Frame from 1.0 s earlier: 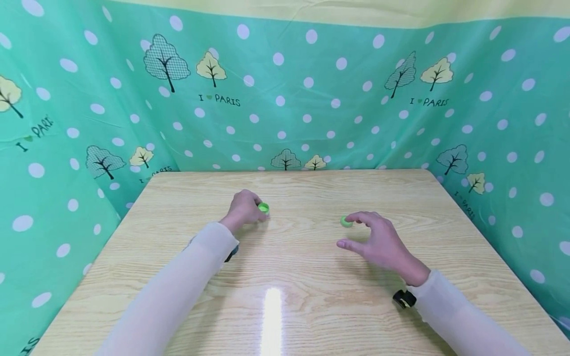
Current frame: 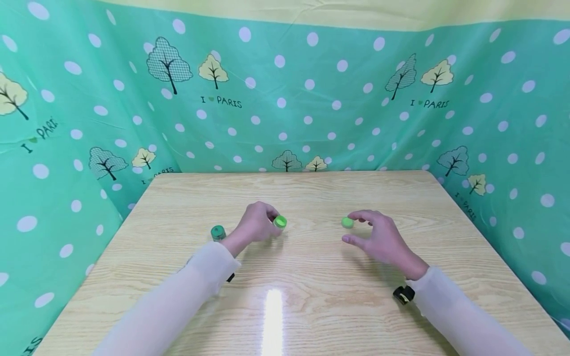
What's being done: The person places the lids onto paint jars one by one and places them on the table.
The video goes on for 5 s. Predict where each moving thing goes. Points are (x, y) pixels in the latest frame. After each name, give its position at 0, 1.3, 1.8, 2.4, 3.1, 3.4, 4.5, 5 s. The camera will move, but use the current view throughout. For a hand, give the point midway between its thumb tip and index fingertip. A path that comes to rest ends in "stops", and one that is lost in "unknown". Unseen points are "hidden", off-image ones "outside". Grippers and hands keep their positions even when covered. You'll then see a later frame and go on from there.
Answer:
lime green paint jar: (280, 222) (298, 240) (301, 243) stops
translucent lime green lid: (347, 222) (347, 222) (348, 221) (348, 222) (347, 220) (346, 221) (334, 226) (327, 232)
left hand: (278, 228) (297, 246) (300, 250) (302, 253) (301, 254) (300, 255) stops
right hand: (344, 229) (345, 222) (345, 221) (343, 223) (343, 221) (342, 223) (328, 228) (321, 235)

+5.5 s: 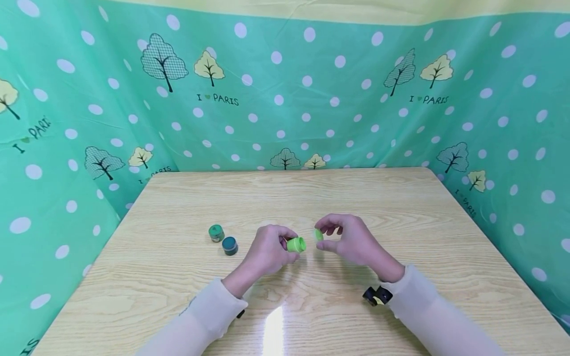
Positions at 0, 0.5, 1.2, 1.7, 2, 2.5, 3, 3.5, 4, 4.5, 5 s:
translucent lime green lid: (318, 235) (314, 237) (310, 240) (308, 242) stops
right hand: (314, 239) (309, 241) (306, 244) (304, 247) (303, 248) (302, 249) (302, 249) (302, 250) (310, 249) (306, 239) (303, 248)

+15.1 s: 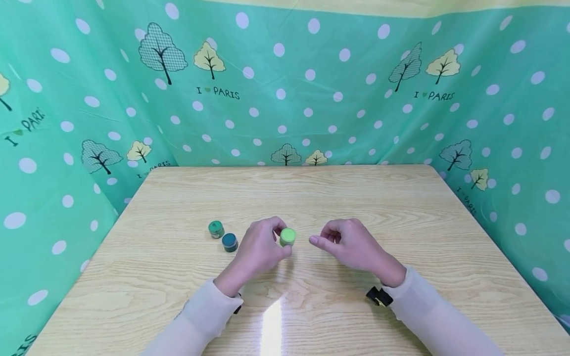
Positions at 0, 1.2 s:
lime green paint jar: (286, 241) (271, 244)
translucent lime green lid: (288, 235) (271, 239)
left hand: (286, 244) (268, 244)

